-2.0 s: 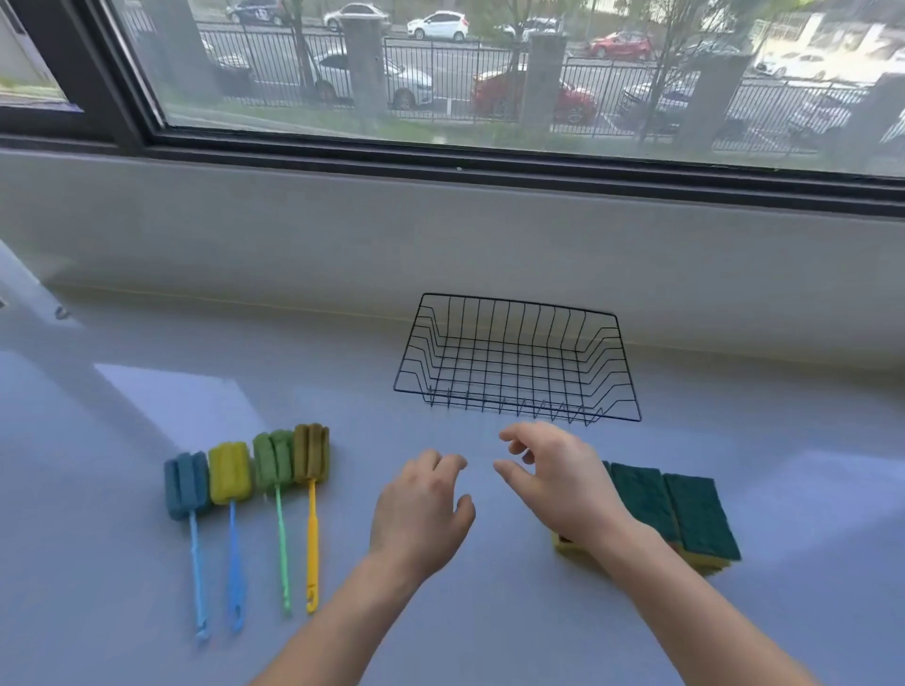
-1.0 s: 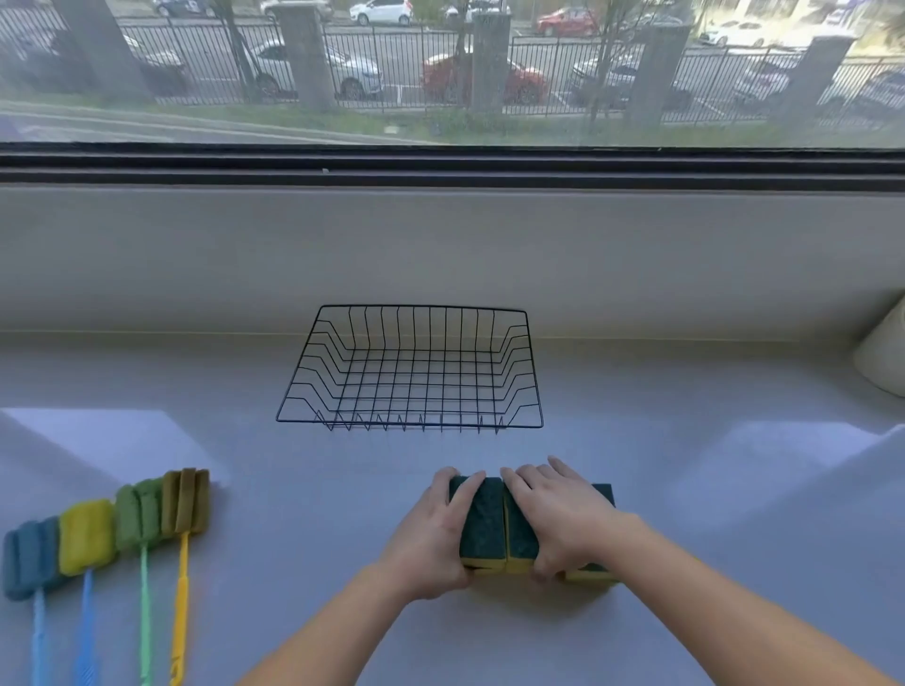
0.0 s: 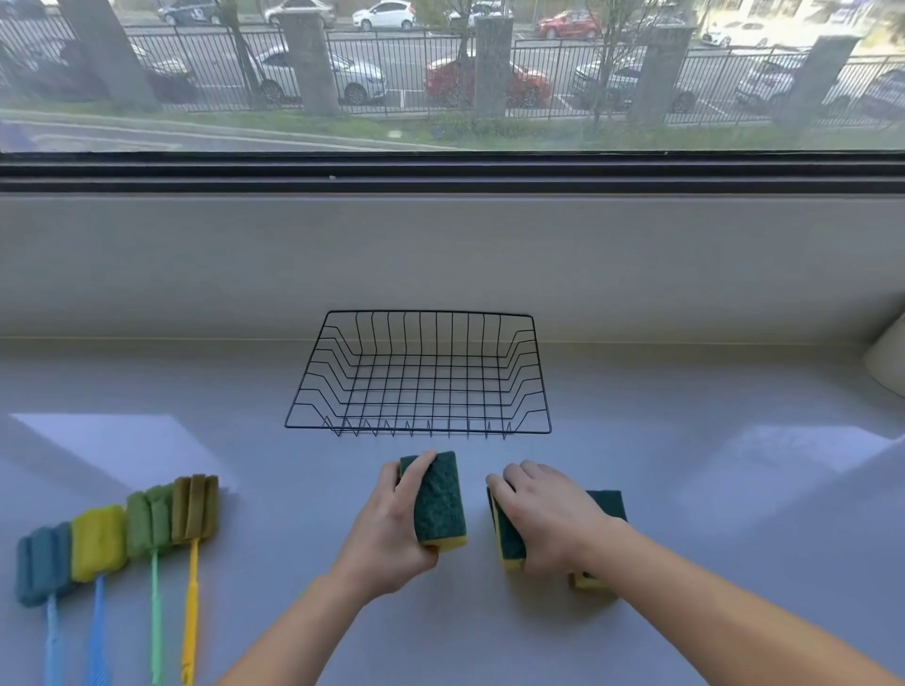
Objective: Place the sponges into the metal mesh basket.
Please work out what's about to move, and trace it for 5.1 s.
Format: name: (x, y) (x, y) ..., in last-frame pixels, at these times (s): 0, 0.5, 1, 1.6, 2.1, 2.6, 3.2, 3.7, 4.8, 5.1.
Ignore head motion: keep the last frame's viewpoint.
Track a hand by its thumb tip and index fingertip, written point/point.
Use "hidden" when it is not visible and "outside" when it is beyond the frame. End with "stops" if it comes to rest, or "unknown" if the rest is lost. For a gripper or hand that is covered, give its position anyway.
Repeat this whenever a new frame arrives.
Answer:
stacked pair of green and yellow sponges: (437, 502) (396, 449) (362, 388) (371, 348) (369, 353) (358, 350) (356, 348) (354, 351) (358, 354) (362, 353)
stacked pair of green and yellow sponges: (513, 523) (485, 467) (446, 394) (422, 360) (408, 357) (399, 361) (394, 350) stops
left hand: (442, 547)/(436, 451) (393, 495)/(392, 398) (364, 425)/(359, 341) (364, 376)/(372, 314) (367, 379)/(375, 325) (356, 384)/(337, 316) (352, 363)/(331, 323) (349, 369)/(337, 332) (349, 391)/(327, 364) (345, 394)/(328, 364)
right hand: (532, 553)/(507, 497) (499, 512)/(476, 429) (458, 432)/(441, 362) (418, 389)/(419, 330) (404, 380)/(408, 330) (398, 383)/(398, 336) (389, 340)/(425, 310) (395, 347)/(407, 344) stops

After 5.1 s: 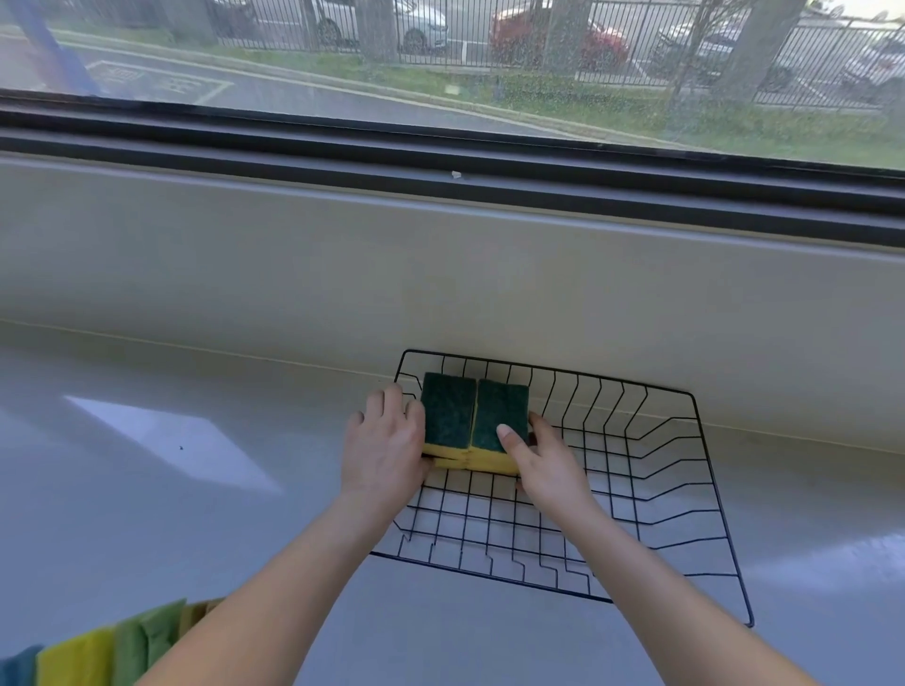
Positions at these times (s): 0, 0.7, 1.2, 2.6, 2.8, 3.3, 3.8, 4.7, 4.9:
stacked pair of green and yellow sponges: hidden hidden hidden outside outside outside outside outside (743, 677)
left hand: (422, 475)/(402, 432) (429, 471)/(407, 417) (405, 457)/(410, 423) (500, 574)/(489, 501) (581, 663)/(566, 569) outside outside outside outside/(718, 630)
right hand: (501, 422)/(509, 418) (504, 423)/(537, 403) (489, 459)/(525, 396) (612, 581)/(630, 506) (703, 669)/(712, 588) outside outside outside (765, 652)/(732, 629)

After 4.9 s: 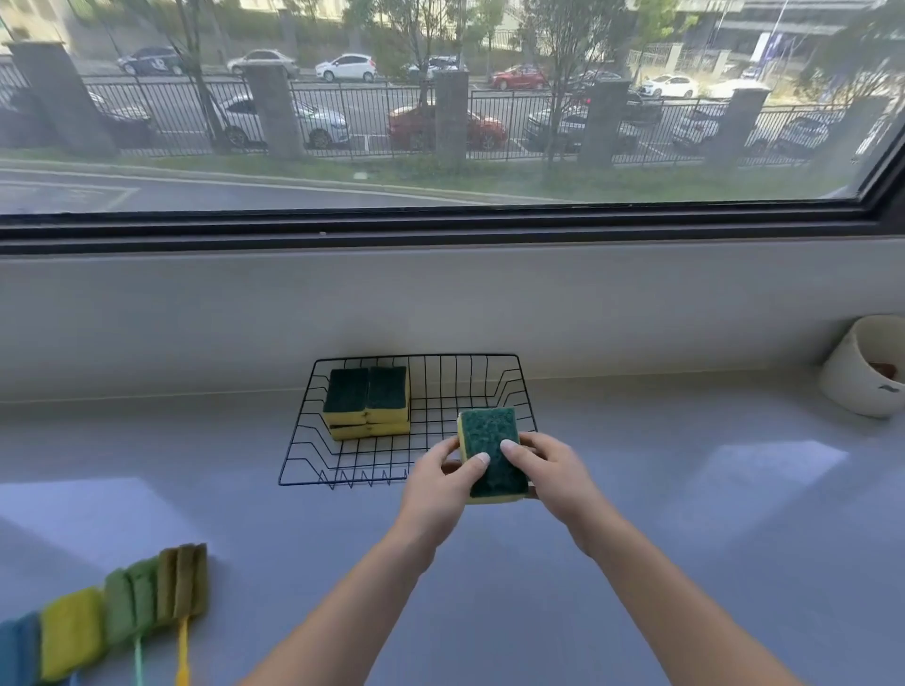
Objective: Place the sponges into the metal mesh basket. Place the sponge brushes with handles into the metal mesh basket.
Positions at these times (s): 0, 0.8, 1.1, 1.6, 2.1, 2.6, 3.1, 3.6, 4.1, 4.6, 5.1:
stacked pair of green and yellow sponges: (492, 454) (435, 388) (436, 390) (427, 395) stops
left hand: (486, 457)/(481, 438) (435, 404)/(422, 400) (427, 402)/(417, 401) (408, 423)/(402, 408) (401, 435)/(405, 421) (394, 425)/(391, 409) (383, 427)/(385, 415) (356, 444)/(355, 424) (318, 473)/(317, 449) (202, 622)/(196, 588) outside
right hand: (504, 442)/(496, 443) (445, 385)/(440, 390) (443, 391)/(439, 393) (435, 390)/(440, 398) (418, 390)/(435, 391) (406, 406)/(429, 390) (424, 419)/(437, 389) (424, 420)/(447, 387) (397, 445)/(409, 405) (304, 534)/(313, 485) (193, 643)/(213, 617)

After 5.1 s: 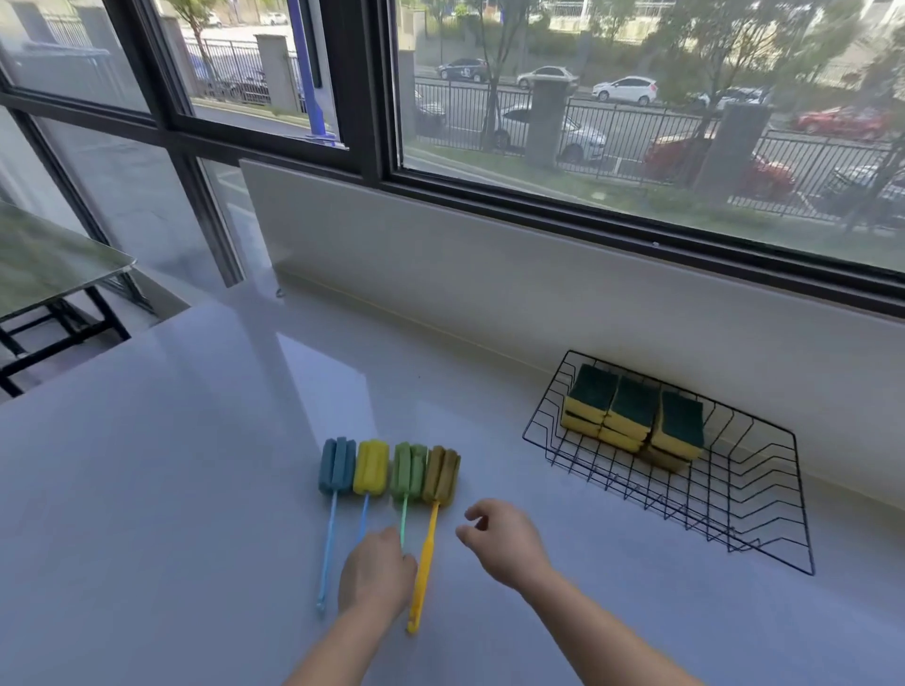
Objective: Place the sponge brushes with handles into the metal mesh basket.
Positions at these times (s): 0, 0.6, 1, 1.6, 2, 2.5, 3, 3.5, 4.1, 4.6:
green sponge brush with green handle: (403, 519) (406, 520) (430, 484) (598, 411) (624, 466) stops
brown sponge brush with orange handle: (431, 525) (435, 528) (471, 502) (695, 499) (758, 528) (728, 502) (726, 451) (651, 464) (634, 476) (631, 478)
left hand: (403, 549)/(397, 542) (405, 538)/(401, 540) (423, 509)/(424, 513) (573, 409)/(574, 413) (588, 439)/(602, 445) (600, 440)/(607, 451) (671, 443)/(678, 436) (596, 431)/(601, 432) (587, 435)/(597, 441) (591, 430)/(601, 415)
right hand: (460, 525)/(468, 514) (428, 522)/(436, 535) (472, 500)/(473, 511) (700, 495)/(698, 499) (762, 522)/(761, 522) (732, 496)/(730, 498) (730, 451)/(721, 454) (726, 481)/(733, 480) (711, 496)/(704, 482) (714, 471)/(712, 465)

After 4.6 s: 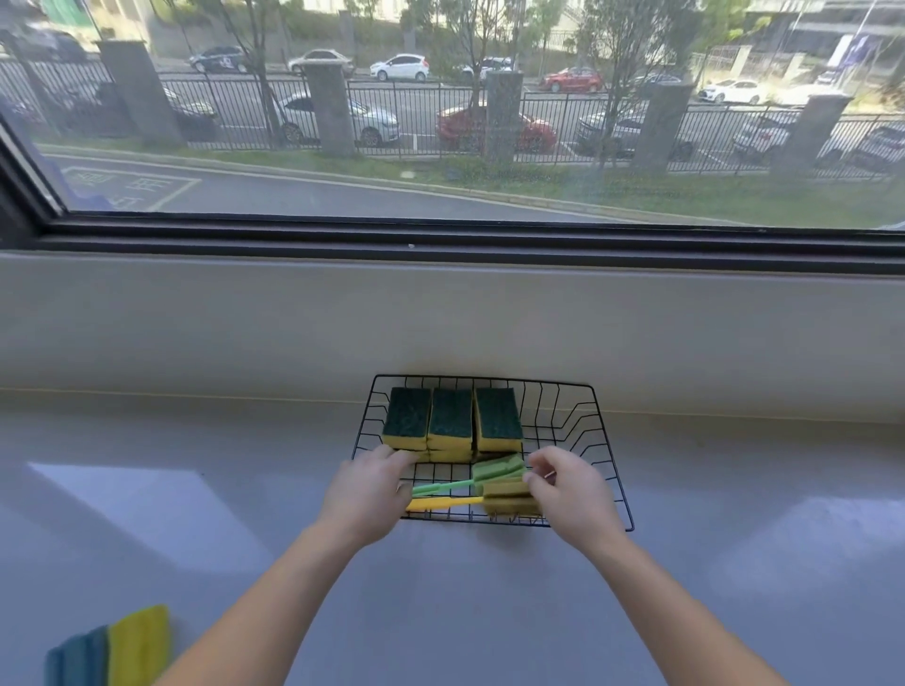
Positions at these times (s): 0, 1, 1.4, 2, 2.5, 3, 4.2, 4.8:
blue sponge brush with light blue handle: (78, 661) (78, 661) (78, 661) outside (140, 637) (388, 464) (459, 462) (459, 462)
yellow sponge brush with blue handle: (139, 648) (139, 648) (139, 648) outside (267, 618) (482, 509) (530, 468) (481, 472)
left hand: (405, 476)/(415, 450) (203, 620)/(209, 574) outside outside (121, 665)/(135, 660) (370, 471)/(377, 466) (492, 498)/(493, 479) (433, 461)/(440, 468)
right hand: (529, 472)/(527, 464) (328, 576)/(334, 543) outside outside (258, 641)/(249, 656) (484, 520)/(473, 526) (532, 472)/(522, 475) (596, 504)/(591, 487)

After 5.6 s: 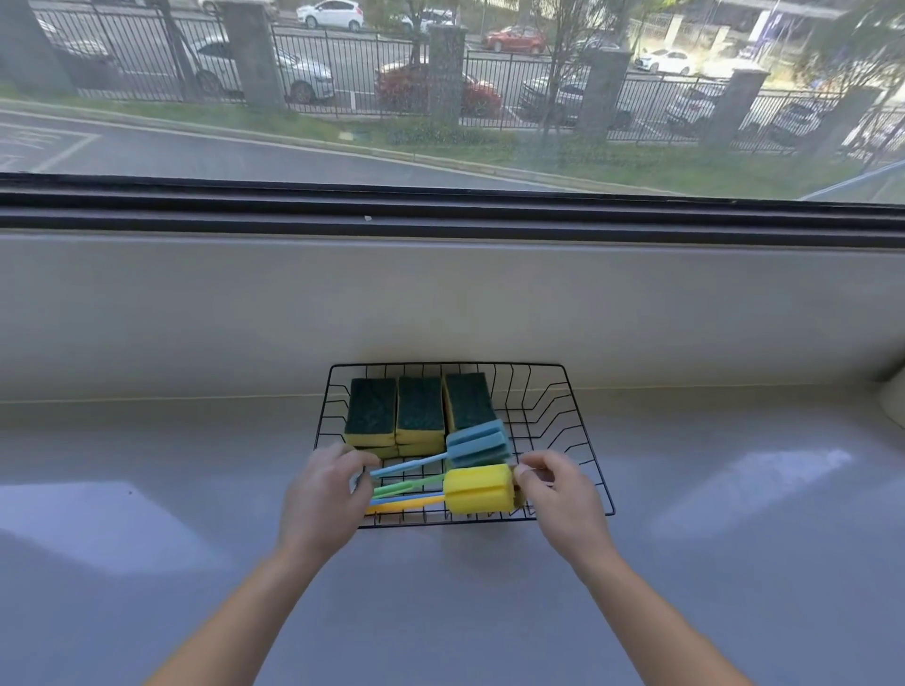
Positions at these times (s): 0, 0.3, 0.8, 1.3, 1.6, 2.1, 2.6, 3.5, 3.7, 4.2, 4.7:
left hand: (365, 473)/(379, 466) (348, 452)/(338, 417) (328, 443)/(316, 422) (330, 441)/(317, 420) (330, 443)/(317, 419) (337, 424)/(326, 395) (374, 423)/(373, 403) (361, 434)/(354, 408) (369, 441)/(357, 411) (367, 466)/(357, 413) (346, 453)/(356, 422)
right hand: (522, 465)/(517, 460) (501, 416)/(526, 425) (489, 410)/(501, 441) (504, 408)/(488, 443) (485, 418)/(482, 457) (500, 377)/(510, 404) (480, 407)/(478, 419) (489, 401)/(484, 407) stops

